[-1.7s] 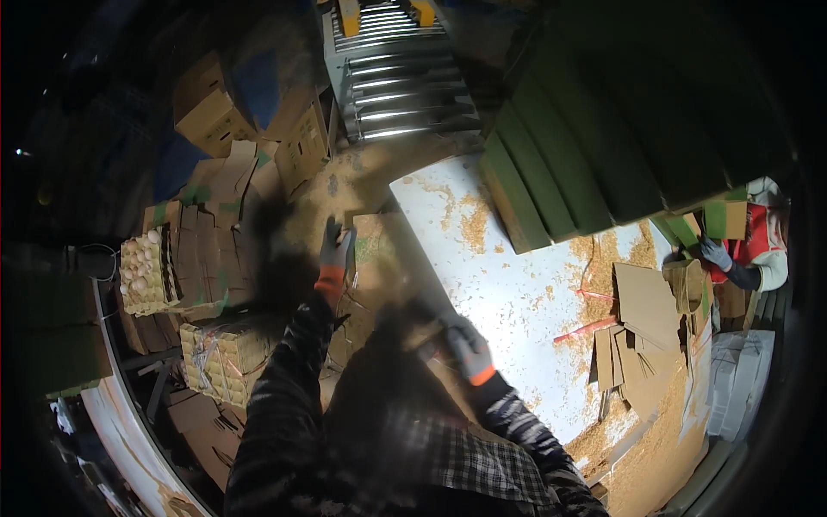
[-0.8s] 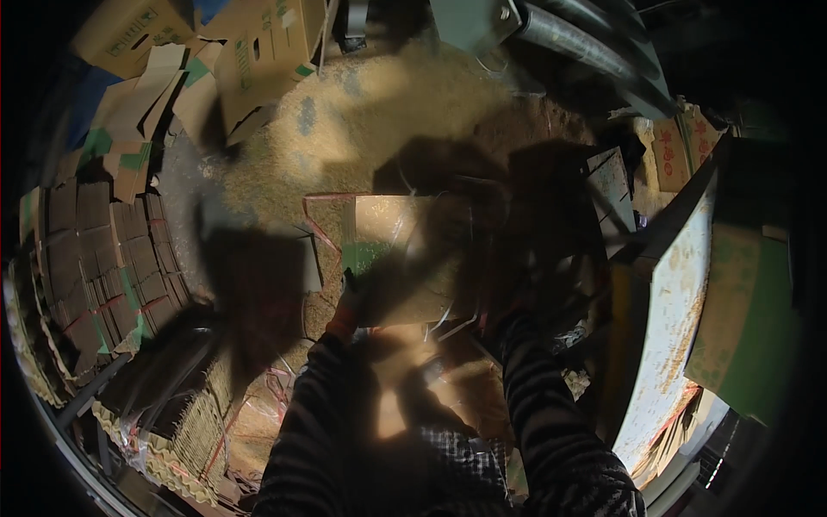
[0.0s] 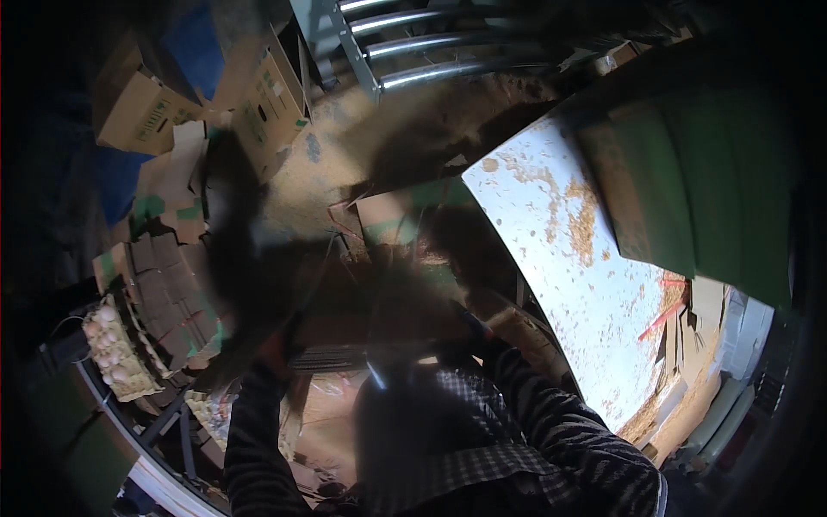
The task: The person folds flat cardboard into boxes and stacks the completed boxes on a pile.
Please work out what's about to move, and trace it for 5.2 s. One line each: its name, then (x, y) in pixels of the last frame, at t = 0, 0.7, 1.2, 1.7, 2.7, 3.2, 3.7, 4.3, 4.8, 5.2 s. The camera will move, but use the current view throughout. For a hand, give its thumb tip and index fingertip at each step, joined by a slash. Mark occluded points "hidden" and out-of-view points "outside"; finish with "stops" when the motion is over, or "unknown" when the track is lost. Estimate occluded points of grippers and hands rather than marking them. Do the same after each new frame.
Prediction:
stack of flat green and brown cartons: (381, 310) (457, 422) (614, 474) (649, 391) (616, 407) stops
green and brown cardboard box: hidden hidden hidden hidden (628, 376) (680, 420) (677, 414) (701, 400) (665, 401) (668, 405)
small basket of colorful cards: hidden (641, 464) (641, 464) (641, 464) (641, 464) (641, 464) (641, 464) (641, 464) (641, 466) (698, 392)
left hand: (300, 344)/(295, 318) (238, 449)/(227, 412) (609, 491)/(623, 450) (721, 299)/(681, 305) (655, 362)/(673, 334) (706, 426)/(712, 410) (695, 417)/(700, 416) (723, 412)/(727, 380) (670, 430)/(669, 425) (706, 391)/(714, 365)
right hand: (455, 322)/(455, 306) (535, 498)/(532, 436) (625, 507)/(613, 492) (667, 442)/(644, 436) (616, 426)/(638, 407) (685, 452)/(700, 449) (688, 453)/(700, 441) (688, 445)/(699, 438) (626, 457)/(637, 452) (674, 410)/(675, 403)

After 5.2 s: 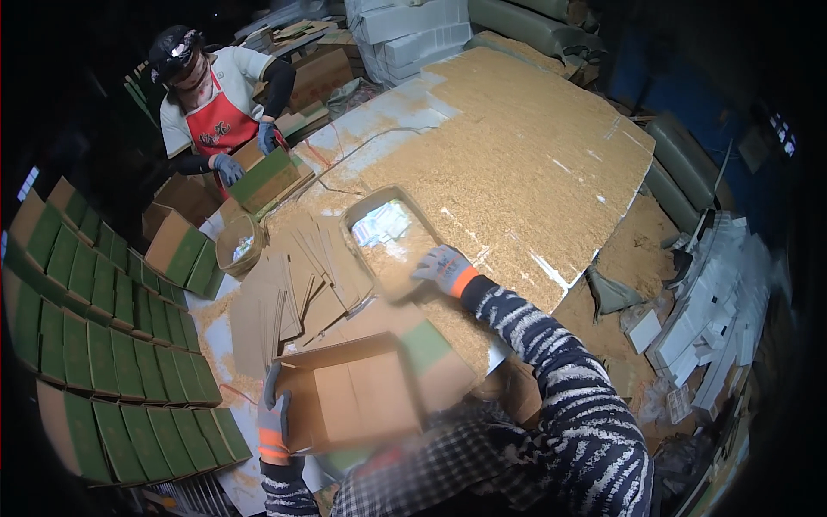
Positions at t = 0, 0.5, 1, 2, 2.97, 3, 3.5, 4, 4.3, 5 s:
green and brown cardboard box: (349, 394) (350, 394) (358, 370) (365, 373) (380, 371) (380, 371) (380, 371) (370, 378) (246, 391) hidden
white foam tray filled with husks: (504, 278) (517, 278) (504, 281) (344, 383) (352, 375) (352, 375) hidden hidden hidden hidden
brown cardboard sheet: hidden hidden (250, 330) (250, 330) (263, 315) (262, 318) (361, 379) (367, 362) stops
small colorful card: hidden hidden hidden hidden (401, 281) (407, 289) (385, 376) (385, 383) (385, 383) hidden
left hand: (289, 394)/(276, 367) (285, 394)/(272, 365) (299, 385)/(278, 355) (304, 403)/(274, 373) (260, 361)/(253, 346) (256, 367)/(250, 351) (363, 428)/(369, 411) (345, 397)/(327, 389) (214, 433)/(218, 399) unknown
right hand: (428, 273)/(416, 276) (525, 285)/(570, 279) (555, 295)/(569, 267) (360, 343)/(366, 336) (395, 287)/(389, 279) (398, 303)/(394, 296) (405, 376)/(380, 370) (406, 363)/(403, 330) (309, 359)/(297, 323) unknown

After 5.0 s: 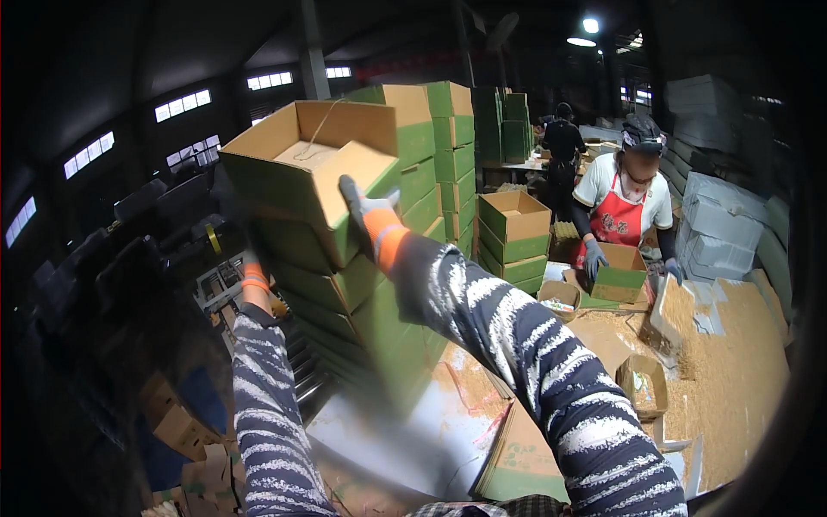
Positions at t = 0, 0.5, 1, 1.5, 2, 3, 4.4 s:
green and brown cardboard box: (317, 174) (436, 133) stops
green and brown cardboard box: hidden (561, 450) (615, 446) (636, 435) (617, 449) (611, 442) (613, 449)
white foam tray filled with husks: hidden (727, 451) (727, 451) (727, 451) (727, 451) (709, 461) (609, 441)
left hand: (252, 228)/(258, 222) (468, 405)/(468, 375) (578, 435)/(575, 413) (587, 378)/(583, 375) (581, 443)/(595, 438) (575, 442)/(582, 437) (510, 393)/(496, 368)
right hand: (342, 181)/(398, 187) (549, 411)/(562, 377) (641, 430)/(666, 401) (656, 460)/(657, 442) (593, 501)/(597, 464) (696, 488)/(692, 513) (633, 455)/(639, 435)

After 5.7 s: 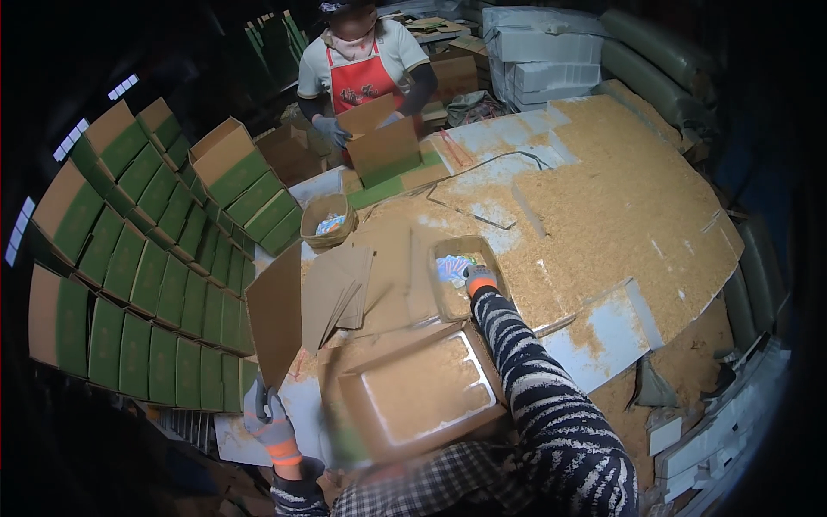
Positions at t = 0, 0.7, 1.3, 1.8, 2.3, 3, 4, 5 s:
green and brown cardboard box: (420, 390) (420, 390) (420, 390) (370, 401) (20, 261) hidden hidden hidden
brown cardboard sheet: (275, 317) (447, 369) (408, 388) (408, 388) (408, 388) hidden hidden hidden
left hand: (269, 394)/(257, 379) (404, 429)/(416, 416) (350, 409)/(350, 389) (315, 406)/(331, 385) (42, 358)/(36, 363) (43, 346)/(38, 342) (383, 390)/(368, 368) (390, 395)/(404, 384)
right hand: (467, 276)/(465, 272) (470, 383)/(459, 360) (503, 350)/(506, 307) (426, 376)/(434, 320) (44, 223)/(72, 165) unknown

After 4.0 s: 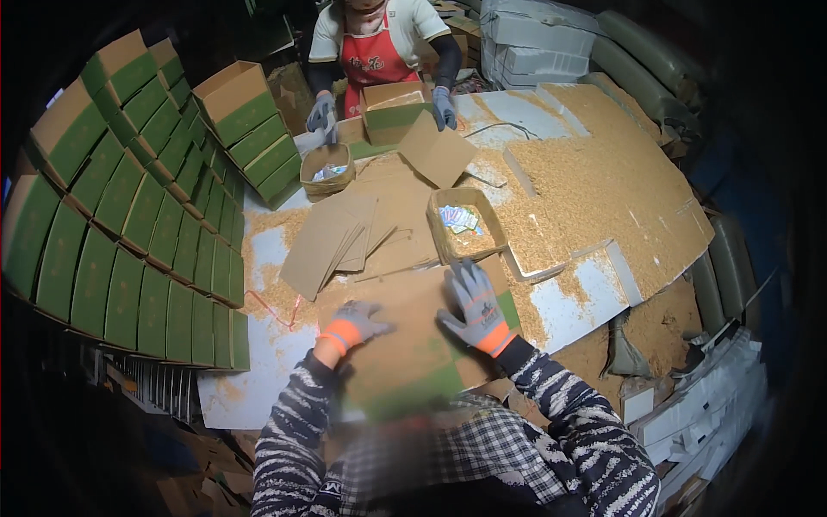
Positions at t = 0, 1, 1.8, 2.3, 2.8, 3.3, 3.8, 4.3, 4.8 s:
green and brown cardboard box: (420, 336) (436, 319) (395, 312) (412, 312) (414, 310) (442, 322) (433, 327) stops
white foam tray filled with husks: (532, 243) (532, 243) (532, 243) (524, 241) (591, 250) (451, 292) (431, 325) (446, 317) (446, 317)
brown cardboard sheet: (317, 249) (317, 249) (317, 249) (317, 249) (317, 249) (317, 249) (322, 244) (293, 271) (275, 301)
left hand: (392, 327)/(374, 308) (404, 328)/(417, 317) (383, 364)/(393, 342) (341, 305)/(329, 282) (355, 313)/(344, 278) (375, 288)/(371, 276) (327, 283)/(311, 264) (269, 301)/(268, 287) (275, 368)/(266, 354)
right hand: (444, 314)/(454, 276) (442, 375)/(436, 333) (464, 322)/(463, 319) (533, 251)/(562, 250) (629, 268)/(645, 252) (479, 265)/(499, 220) (470, 295)/(476, 285) (444, 281)/(455, 276) (481, 238)/(479, 240)

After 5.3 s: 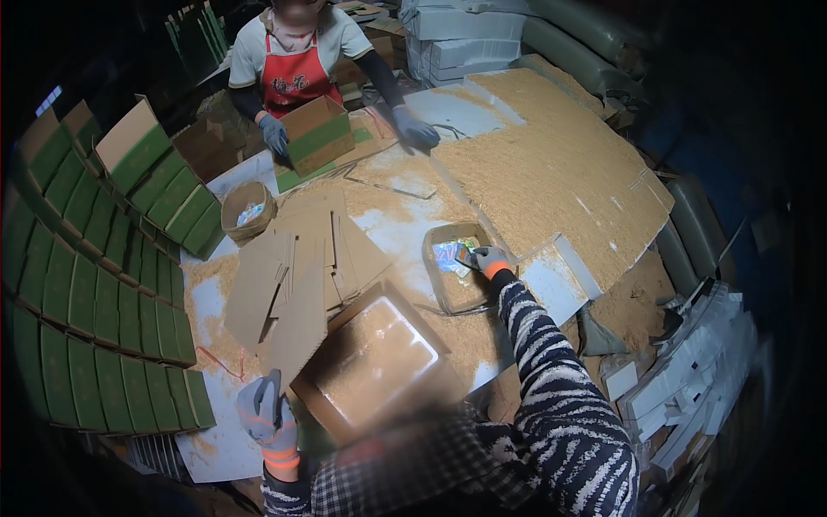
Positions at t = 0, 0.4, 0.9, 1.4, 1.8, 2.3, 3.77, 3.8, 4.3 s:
green and brown cardboard box: (368, 362) (368, 362) (368, 362) (368, 362) (362, 361) (363, 370) (244, 440) stops
green and brown cardboard box: hidden hidden hidden hidden hidden hidden (384, 360) (384, 365) (393, 336)
brown cardboard sheet: (297, 317) (343, 345) (362, 343) (373, 325) (373, 354) (373, 354) hidden hidden hidden
small colorful card: (463, 257) (461, 270) (494, 254) (433, 285) (444, 275) hidden hidden hidden hidden
left hand: (278, 397)/(274, 376) (312, 407)/(319, 395) (365, 412)/(374, 396) (370, 405)/(372, 386) (302, 401)/(294, 374) (335, 391)/(321, 382) (330, 379)/(298, 361) (332, 373)/(303, 353) (343, 365)/(322, 347)
right hand: (472, 257)/(473, 253) (464, 273)/(471, 258) (488, 246)/(504, 243) (419, 288)/(417, 259) (445, 289)/(435, 252) (391, 347)/(385, 304) (410, 388)/(396, 361) (411, 400)/(394, 376) (412, 322)/(403, 284)

